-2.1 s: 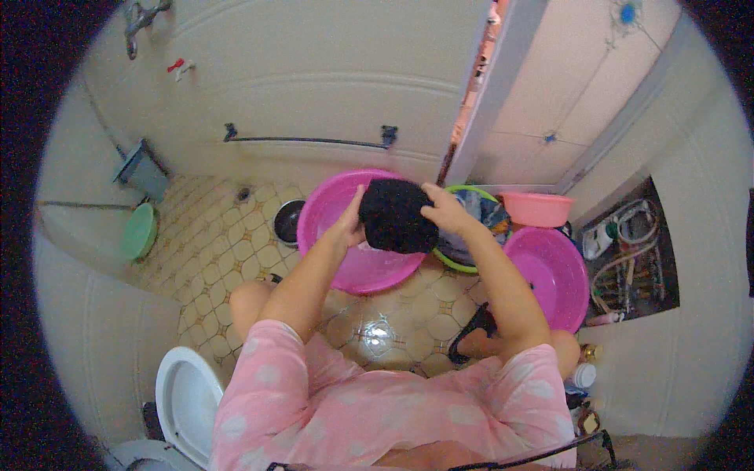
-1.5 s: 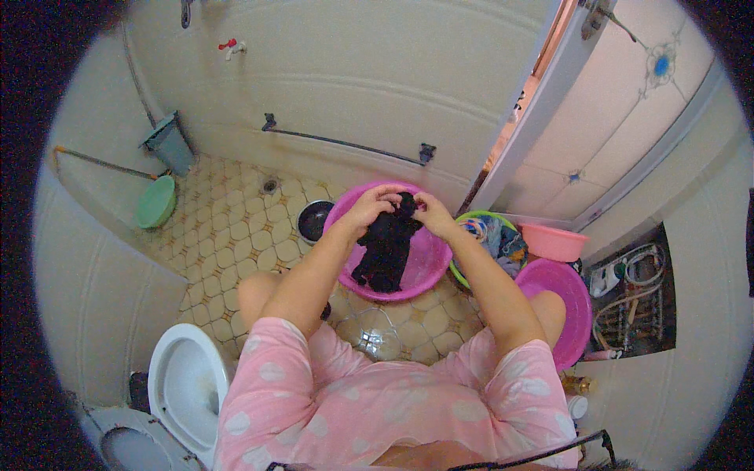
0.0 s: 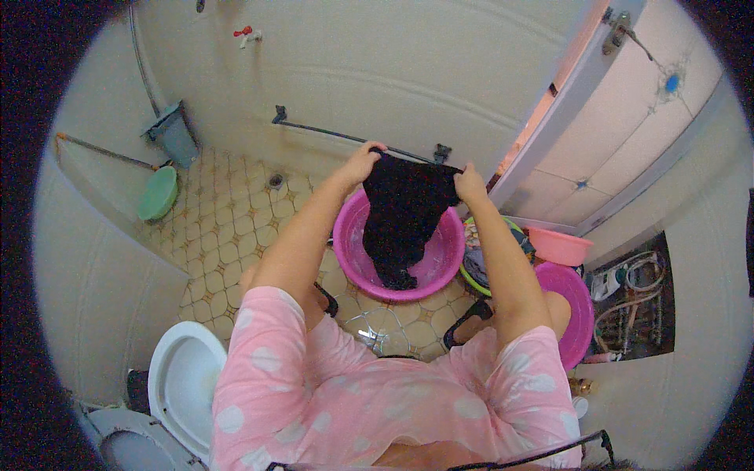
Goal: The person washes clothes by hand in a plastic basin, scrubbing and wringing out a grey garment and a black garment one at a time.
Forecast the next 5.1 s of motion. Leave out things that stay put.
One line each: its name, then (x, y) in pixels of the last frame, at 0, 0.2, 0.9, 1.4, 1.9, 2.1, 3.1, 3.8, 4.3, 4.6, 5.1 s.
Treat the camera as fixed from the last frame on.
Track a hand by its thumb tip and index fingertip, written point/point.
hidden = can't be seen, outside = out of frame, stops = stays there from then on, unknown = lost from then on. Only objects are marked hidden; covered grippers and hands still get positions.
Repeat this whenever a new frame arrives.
black garment: (402, 218) (400, 229) (397, 269) (398, 260) (402, 212) (406, 180) (407, 250) (394, 263) (392, 242) (401, 258) (392, 276)
left hand: (381, 158)/(384, 152) (386, 196)/(383, 182) (390, 259)/(390, 242) (382, 241)/(382, 236) (387, 158)/(375, 154) (390, 111)/(372, 105) (397, 252)/(395, 232) (387, 249)/(382, 243) (383, 232)/(394, 234) (395, 229)/(399, 232) (383, 262)/(384, 249)
right hand: (458, 177)/(464, 171) (446, 188)/(453, 184) (406, 263)/(406, 240) (412, 242)/(413, 231) (442, 178)/(442, 167) (458, 136)/(457, 124) (412, 241)/(416, 221) (403, 242)/(410, 228) (381, 248)/(386, 244) (404, 226)/(408, 229) (396, 256)/(406, 245)

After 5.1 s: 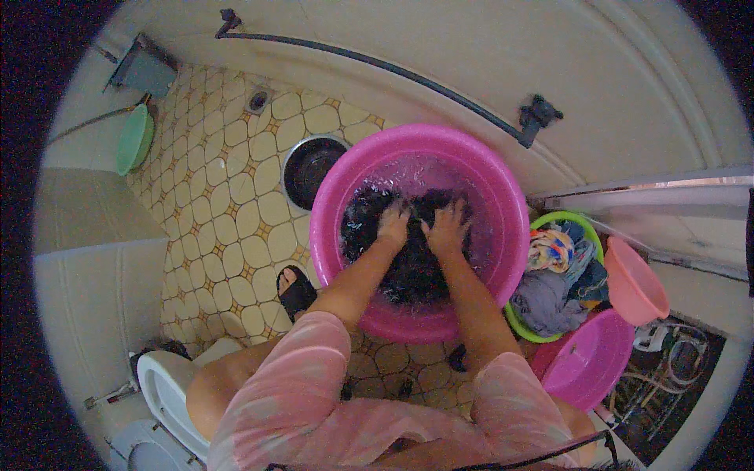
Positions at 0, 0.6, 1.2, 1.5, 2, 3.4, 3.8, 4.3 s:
black garment: (412, 250) (409, 220) (420, 239) (418, 243) (416, 229) (441, 229) (423, 246) (442, 240)
left hand: (404, 224)/(409, 204) (403, 181)/(417, 185) (405, 203)/(410, 184) (402, 216)/(397, 194) (410, 185)/(424, 184) (393, 180)/(411, 180) (414, 193)/(420, 194) (401, 272)/(407, 228)
right hand: (424, 223)/(442, 208) (398, 224)/(410, 216) (434, 221)/(437, 200) (427, 223)/(434, 196) (417, 214)/(430, 200) (390, 225)/(400, 213) (430, 191)/(438, 194) (418, 245)/(413, 221)

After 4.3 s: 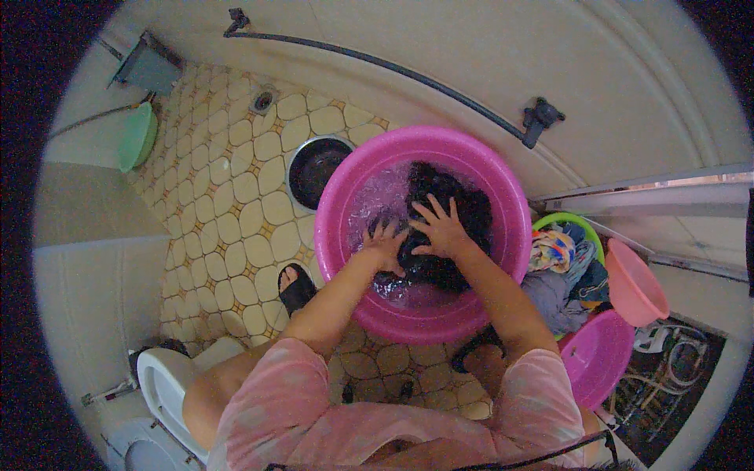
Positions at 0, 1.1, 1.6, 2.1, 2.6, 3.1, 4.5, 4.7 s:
black garment: (441, 241) (449, 242) (430, 223) (422, 215) (411, 242) (417, 242) (423, 218) (420, 228)
left hand: (401, 274)/(406, 230) (400, 201)/(415, 204) (413, 251)/(422, 221) (396, 263)/(398, 250) (379, 183)/(392, 190) (270, 165)/(280, 162) (371, 136)/(370, 134) (391, 206)/(397, 194)
right hand: (417, 247)/(412, 222) (412, 205)/(419, 209) (448, 273)/(447, 261) (423, 269)/(428, 249) (425, 281)/(437, 234) (525, 203)/(545, 175) (495, 180)/(495, 174) (459, 222)/(467, 203)

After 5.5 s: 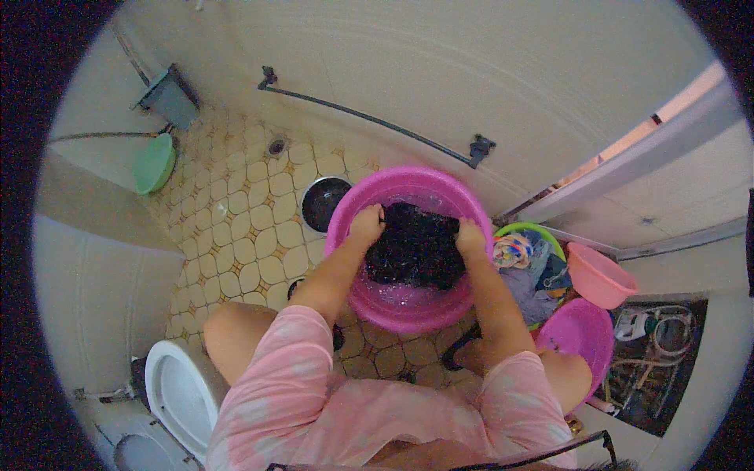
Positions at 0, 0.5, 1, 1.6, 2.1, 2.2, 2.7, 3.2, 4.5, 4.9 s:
black garment: (413, 245) (414, 257) (419, 184) (421, 219) (419, 228) (416, 230) (411, 233) (435, 225) (435, 224) (448, 214)
left hand: (383, 225)/(380, 217) (435, 192)/(441, 167) (412, 252)/(403, 191) (411, 170)/(423, 169) (417, 174)/(444, 186) (409, 171)/(436, 182) (411, 171)/(417, 168) (407, 190)/(408, 156) (430, 191)/(422, 151) (447, 256)/(449, 206)
right hand: (458, 231)/(460, 222) (433, 203)/(441, 175) (506, 55)/(500, 39) (473, 233)/(467, 213) (463, 175)/(435, 175) (456, 171)/(412, 180) (393, 226)/(392, 214) (427, 220)/(424, 207) (423, 218)/(424, 200) (432, 213)/(437, 191)

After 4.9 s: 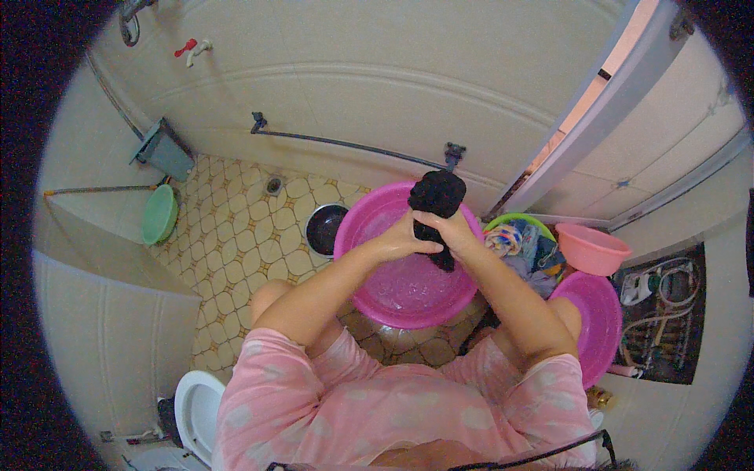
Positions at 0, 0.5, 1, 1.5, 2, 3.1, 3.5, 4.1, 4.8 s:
black garment: (434, 214) (425, 213) (413, 209) (405, 217) (414, 213) (407, 205) (411, 211) (401, 209) (402, 196)
left hand: (439, 250)/(434, 208) (435, 239)/(435, 210) (420, 220)/(423, 201) (414, 208)/(415, 196) (428, 210)/(417, 189) (427, 211)/(435, 206) (421, 202)/(424, 195) (411, 191)/(416, 187) (420, 211)/(412, 198)
right hand: (419, 215)/(420, 197) (403, 219)/(412, 190) (436, 186)/(417, 193) (430, 201)/(402, 216) (397, 246)/(395, 234) (410, 226)/(426, 172) (447, 178)/(430, 182) (411, 218)/(397, 228) (391, 244)/(391, 231)

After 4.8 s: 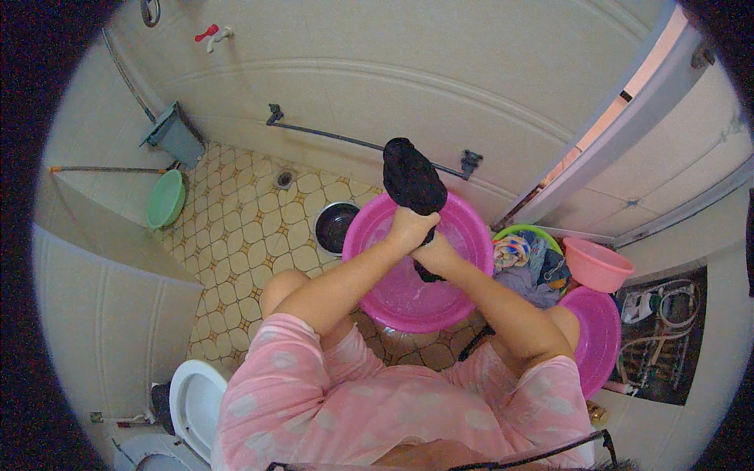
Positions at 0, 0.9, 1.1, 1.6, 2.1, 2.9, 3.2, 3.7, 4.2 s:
black garment: (418, 200) (403, 200) (402, 195) (416, 193) (421, 199) (417, 190) (427, 195) (420, 231) (413, 219)
left hand: (434, 217)/(427, 203) (411, 187)/(417, 189) (410, 184)/(416, 186) (435, 210)/(429, 204) (440, 220)/(438, 201) (437, 225)/(431, 199) (437, 229)/(433, 207) (398, 260)/(406, 245) (403, 208)/(390, 179)
right hand: (404, 247)/(404, 234) (428, 207)/(447, 184) (451, 209)/(425, 216) (421, 231)/(416, 224) (409, 250)/(409, 248) (396, 251)/(399, 247) (401, 258)/(400, 239) (458, 234)/(460, 187) (434, 227)/(448, 198)

